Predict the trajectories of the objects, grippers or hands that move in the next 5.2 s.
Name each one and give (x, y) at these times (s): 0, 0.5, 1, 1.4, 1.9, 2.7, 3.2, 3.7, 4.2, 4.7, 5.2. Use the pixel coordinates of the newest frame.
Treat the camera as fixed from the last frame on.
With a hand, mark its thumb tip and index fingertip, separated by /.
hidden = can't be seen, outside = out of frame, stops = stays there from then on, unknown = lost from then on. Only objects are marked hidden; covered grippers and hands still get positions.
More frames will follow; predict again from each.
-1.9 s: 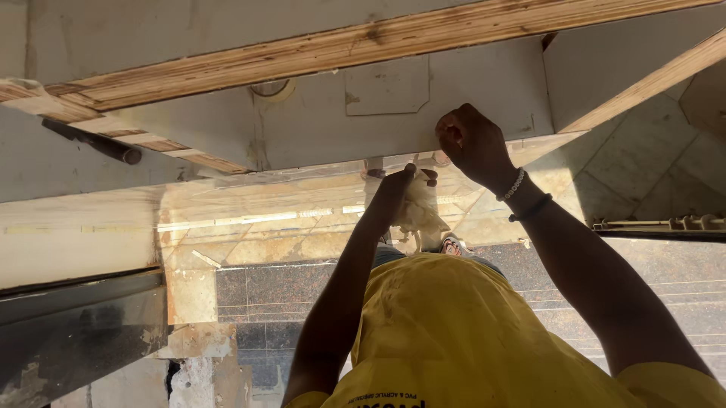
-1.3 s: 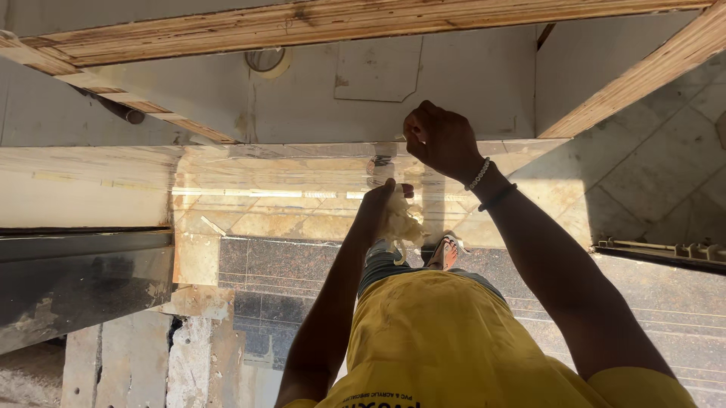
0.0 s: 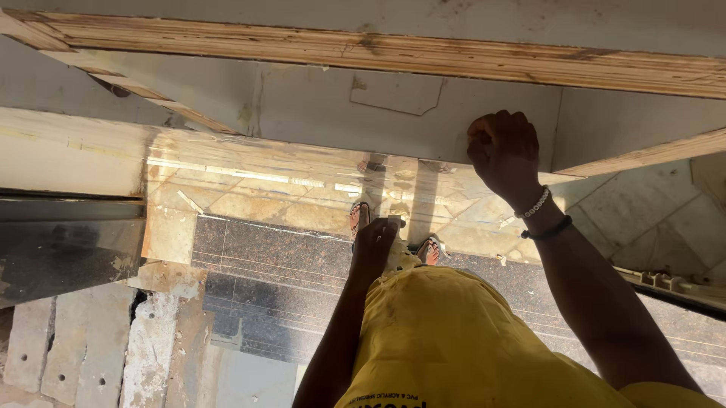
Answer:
crumpled wad of masking tape: (398, 256) (435, 231) (433, 229) (452, 219) (450, 220) (417, 226) (382, 222) (335, 233) (290, 211) (277, 194) (237, 216)
left hand: (394, 226)/(402, 225) (429, 202)/(438, 194) (424, 197)/(436, 193) (438, 185)/(453, 191) (453, 186)/(458, 192) (401, 219)/(410, 207) (371, 225)/(385, 202) (277, 226)/(284, 207) (249, 119)/(240, 113) (245, 187)/(243, 177) (224, 153)/(227, 113)
right hand: (475, 138)/(475, 136) (478, 138)/(477, 137) (470, 139)/(476, 137) (464, 152)/(469, 150) (466, 226)/(461, 211) (417, 249)/(422, 198) (371, 241)/(366, 205) (341, 217)/(332, 209) (295, 182)/(290, 197) (277, 165)/(272, 174) (243, 203)/(256, 184)

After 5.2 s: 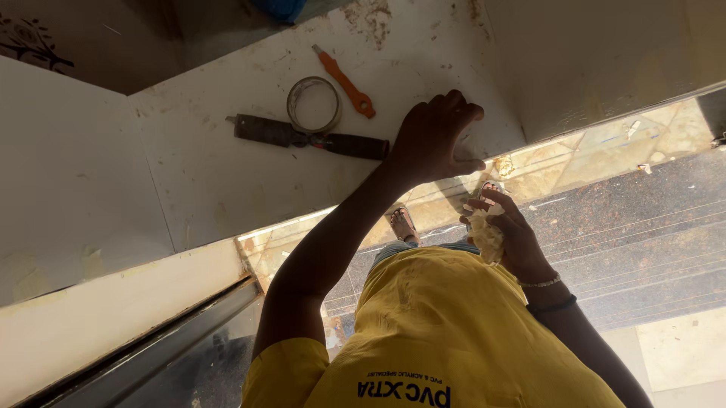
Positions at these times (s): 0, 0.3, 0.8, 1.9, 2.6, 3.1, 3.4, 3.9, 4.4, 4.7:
crumpled wad of masking tape: (485, 232) (485, 223) (479, 214) (491, 217) (493, 207) (478, 212) (474, 223) (464, 213) (470, 216) (472, 214)
left hand: (479, 169)/(473, 121) (475, 171)/(472, 138) (479, 168)/(463, 149) (446, 186)/(441, 131) (451, 180)/(444, 132) (453, 183)/(446, 137) (456, 186)/(446, 150) (451, 180)/(446, 131) (446, 174)/(436, 138) (443, 167)/(430, 142)
right hand: (491, 215)/(482, 191) (497, 205)/(487, 184) (486, 196)/(470, 184) (493, 193)/(479, 195) (496, 181)/(479, 185) (481, 188)/(465, 190) (479, 198)/(463, 199) (461, 185)/(446, 189) (465, 190)/(452, 197) (470, 189)/(454, 195)

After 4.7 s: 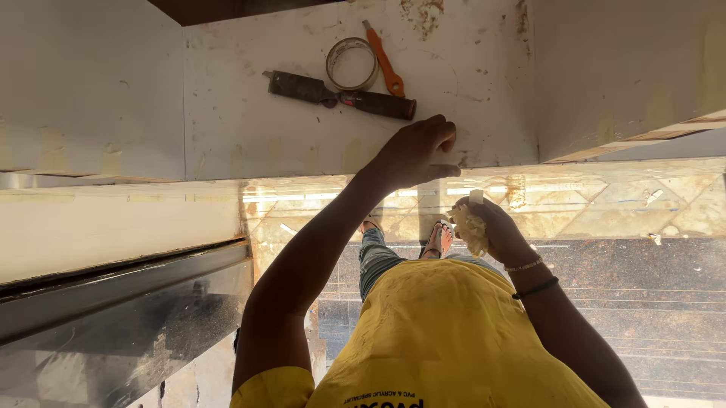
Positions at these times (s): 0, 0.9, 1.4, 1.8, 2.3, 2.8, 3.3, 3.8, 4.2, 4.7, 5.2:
crumpled wad of masking tape: (470, 228) (449, 230) (444, 228) (446, 233) (427, 215) (425, 237) (473, 172) (467, 204) (464, 225) (460, 247) (361, 226)
left hand: (453, 172)/(448, 144) (429, 198)/(420, 168) (414, 178)/(412, 146) (416, 155)/(407, 143) (409, 208)/(404, 188) (392, 181)/(380, 141) (399, 180)/(391, 134) (404, 170)/(391, 145) (400, 173)/(388, 134) (395, 160)/(385, 150) (364, 199)/(359, 194)
right hand: (474, 203)/(458, 206) (445, 205)/(434, 214) (443, 204)/(429, 209) (446, 207)/(432, 211) (426, 183)/(415, 199) (416, 212)/(407, 223) (475, 161)/(474, 119) unknown

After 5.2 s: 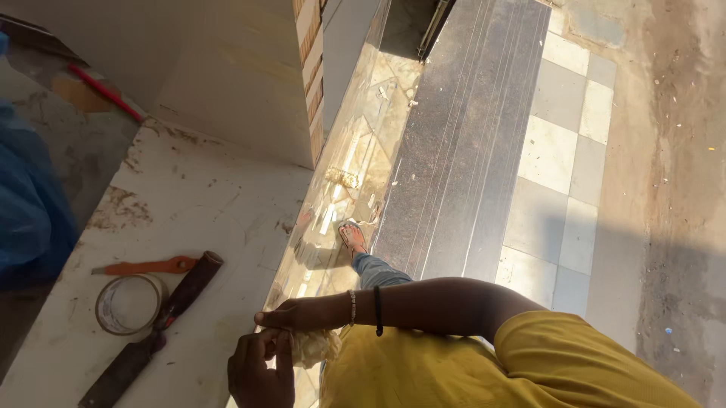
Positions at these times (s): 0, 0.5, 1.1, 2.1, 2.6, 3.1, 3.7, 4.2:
crumpled wad of masking tape: (314, 346) (329, 317) (321, 343) (306, 372) (346, 293) (353, 308) (330, 318) (339, 284)
left hand: (286, 333)/(278, 336) (259, 353)/(215, 330) (268, 342)/(244, 343) (275, 399)/(268, 396) (269, 333)/(225, 325) (275, 324)/(233, 319) (273, 329)/(262, 331) (244, 386)/outside
right hand: (262, 315)/(269, 348) (310, 304)/(305, 315) (291, 341)/(286, 349) (266, 361)/(277, 377) (324, 273)/(310, 275) (327, 285)/(311, 291) (298, 296)/(294, 312) (335, 293)/(318, 294)

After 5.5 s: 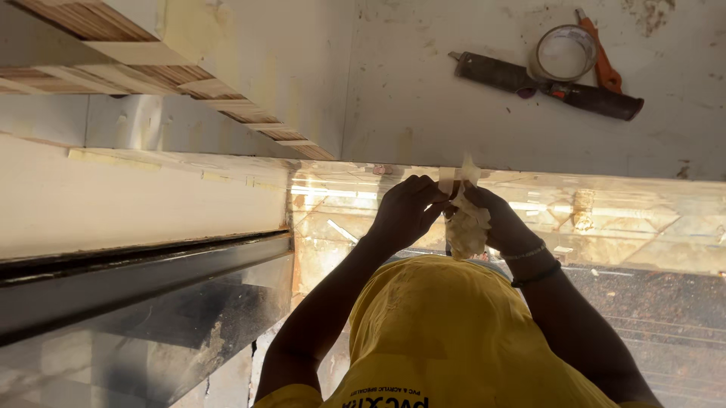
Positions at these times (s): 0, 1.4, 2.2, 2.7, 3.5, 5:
crumpled wad of masking tape: (466, 224) (426, 233) (447, 258) (457, 250) (553, 239) (489, 233)
left hand: (446, 203)/(442, 197) (392, 157)/(387, 155) (400, 217)/(403, 204) (379, 192)/(368, 149) (386, 185)/(363, 139) (358, 205)/(356, 201)
right hand: (468, 192)/(449, 192) (427, 198)/(406, 203) (448, 231)/(443, 238) (463, 224)/(453, 224) (559, 206)/(577, 190) (489, 209)/(485, 206)

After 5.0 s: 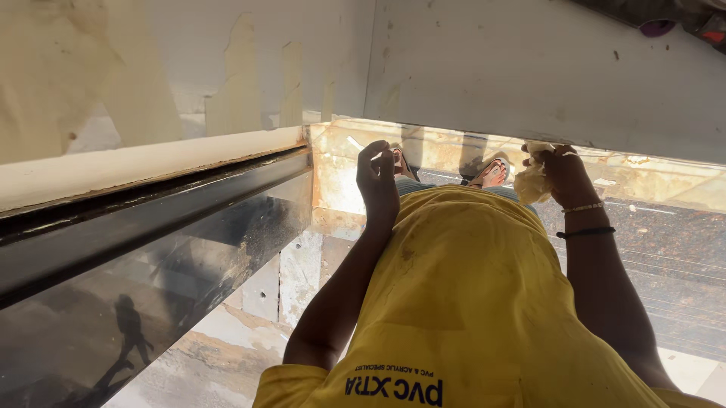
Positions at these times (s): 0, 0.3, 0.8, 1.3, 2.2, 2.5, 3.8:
crumpled wad of masking tape: (532, 179) (535, 174) (512, 176) (482, 198) (454, 250) (446, 242) (503, 251)
left hand: (383, 150)/(380, 140) (329, 115)/(358, 101) (309, 99)/(340, 74) (317, 91)/(350, 80) (302, 103)/(347, 81) (303, 106)/(353, 80) (294, 95)/(332, 64)
right hand: (538, 151)/(534, 145) (534, 147)/(526, 139) (498, 163)/(482, 133) (466, 185)/(453, 162) (445, 233)/(442, 209) (435, 226)/(434, 204) (486, 232)/(481, 212)

